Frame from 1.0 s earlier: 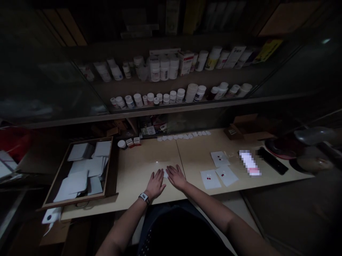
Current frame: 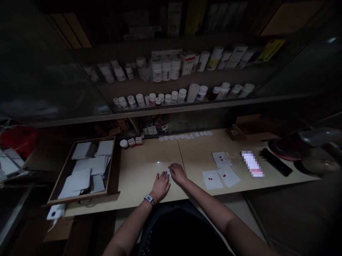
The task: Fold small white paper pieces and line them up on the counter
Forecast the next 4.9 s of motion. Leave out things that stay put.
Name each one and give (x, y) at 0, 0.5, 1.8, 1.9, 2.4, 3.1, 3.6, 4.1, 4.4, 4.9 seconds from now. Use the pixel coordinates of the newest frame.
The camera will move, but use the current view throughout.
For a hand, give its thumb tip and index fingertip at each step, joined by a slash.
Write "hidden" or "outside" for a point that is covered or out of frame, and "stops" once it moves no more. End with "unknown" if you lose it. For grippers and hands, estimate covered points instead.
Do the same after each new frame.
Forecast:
left hand: (170, 184)/(170, 175) (169, 185)/(169, 175) (171, 192)/(169, 178) (171, 192)/(170, 178) (169, 189)/(169, 178) stops
right hand: (170, 171)/(168, 169) (166, 170)/(166, 171) (169, 176)/(169, 177) (169, 176)/(169, 177) (168, 173)/(168, 174) (170, 178)/(167, 177) (168, 173)/(167, 174) (167, 172)/(166, 174) (168, 175)/(166, 175) (172, 181)/(166, 174)

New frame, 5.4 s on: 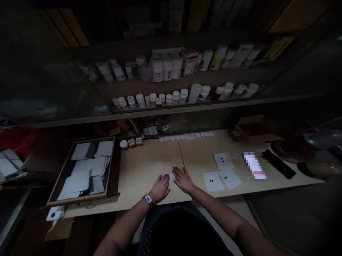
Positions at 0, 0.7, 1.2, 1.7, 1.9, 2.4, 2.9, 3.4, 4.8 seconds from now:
right hand: (174, 179)/(171, 171) (173, 173)/(171, 173) (171, 175)/(170, 173) (170, 174)/(169, 176) (170, 174)/(169, 175) (170, 174)/(171, 176) (172, 175)/(171, 176) (171, 177)/(170, 178) (173, 186)/(168, 179)

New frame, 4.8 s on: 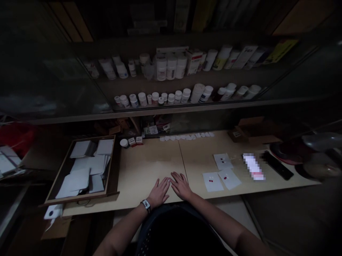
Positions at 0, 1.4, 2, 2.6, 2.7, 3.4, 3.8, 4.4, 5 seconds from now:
left hand: (169, 196)/(171, 182) (164, 179)/(168, 180) (165, 178)/(167, 177) (164, 177)/(166, 178) (164, 177)/(166, 178) (164, 178)/(165, 178) (164, 177)/(164, 178) (164, 178)/(165, 178) (165, 179)/(168, 179)
right hand: (173, 185)/(168, 179) (171, 179)/(168, 180) (169, 177)/(169, 176) (169, 178)/(168, 178) (169, 178)/(168, 179) (170, 177)/(168, 178) (169, 177)/(167, 177) stops

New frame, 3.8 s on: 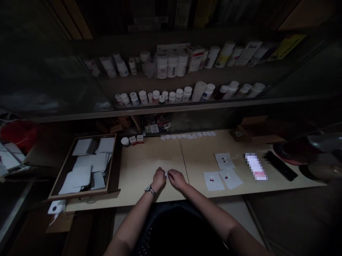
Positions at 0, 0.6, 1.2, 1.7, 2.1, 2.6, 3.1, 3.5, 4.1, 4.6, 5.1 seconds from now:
small folded white paper packet: (166, 175) (166, 175) (167, 176) (166, 175) (167, 174) (167, 171) (166, 174) (166, 175) (165, 175) (164, 173) (156, 141)
left hand: (165, 176)/(165, 176) (164, 176)/(165, 177) (165, 178)/(168, 178) (165, 177)/(166, 178) (165, 177)/(167, 178) (164, 175)/(166, 175) (166, 187)/(167, 176) (165, 188)/(167, 176) (164, 188)/(166, 176) (156, 174)/(158, 167) (149, 172)/(152, 168)
right hand: (170, 175)/(167, 175) (168, 178)/(168, 178) (168, 177)/(168, 178) (168, 177)/(168, 178) (169, 177)/(168, 178) (168, 174)/(167, 171) (169, 173)/(166, 172) (168, 181)/(164, 172) (170, 180)/(165, 172) (165, 176)/(163, 174) (157, 144)/(157, 143)

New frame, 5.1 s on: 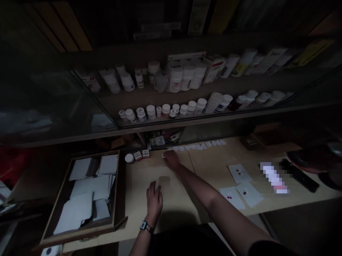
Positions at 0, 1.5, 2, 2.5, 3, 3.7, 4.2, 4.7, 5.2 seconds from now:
white paper square with red pills: (231, 198) (224, 195) (189, 188) (177, 186) (175, 186) (175, 187) (175, 187) (175, 186) (176, 184)
left hand: (158, 193)/(161, 187) (224, 216)/(223, 202) (185, 201)/(185, 192) (177, 208)/(178, 196) (177, 208)/(177, 197) (176, 209)/(177, 198) (175, 208)/(177, 196) (174, 198)/(176, 194) (179, 201)/(180, 188)
right hand: (164, 159)/(164, 157) (228, 208)/(223, 201) (195, 199)/(191, 193) (182, 198)/(179, 193) (183, 199)/(178, 194) (176, 196)/(172, 189) (184, 193)/(178, 188) stops

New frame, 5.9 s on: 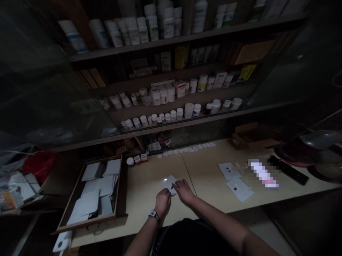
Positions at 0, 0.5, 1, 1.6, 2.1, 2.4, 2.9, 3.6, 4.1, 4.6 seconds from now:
left hand: (170, 195)/(172, 197) (167, 185)/(169, 185) (167, 184)/(168, 184) (167, 187)/(168, 183) (170, 192)/(171, 184) (171, 192)/(172, 183) (172, 193)/(172, 183) (176, 195)/(175, 184) (176, 195)/(175, 183) (173, 195)/(176, 185)
right hand: (178, 190)/(172, 185) (177, 187)/(175, 188) (176, 186)/(175, 188) (176, 184)/(176, 187) (177, 182)/(176, 185) (177, 183)/(176, 185) (175, 195)/(171, 184) (177, 195)/(173, 184) (180, 198)/(175, 187) (182, 203)/(175, 194)

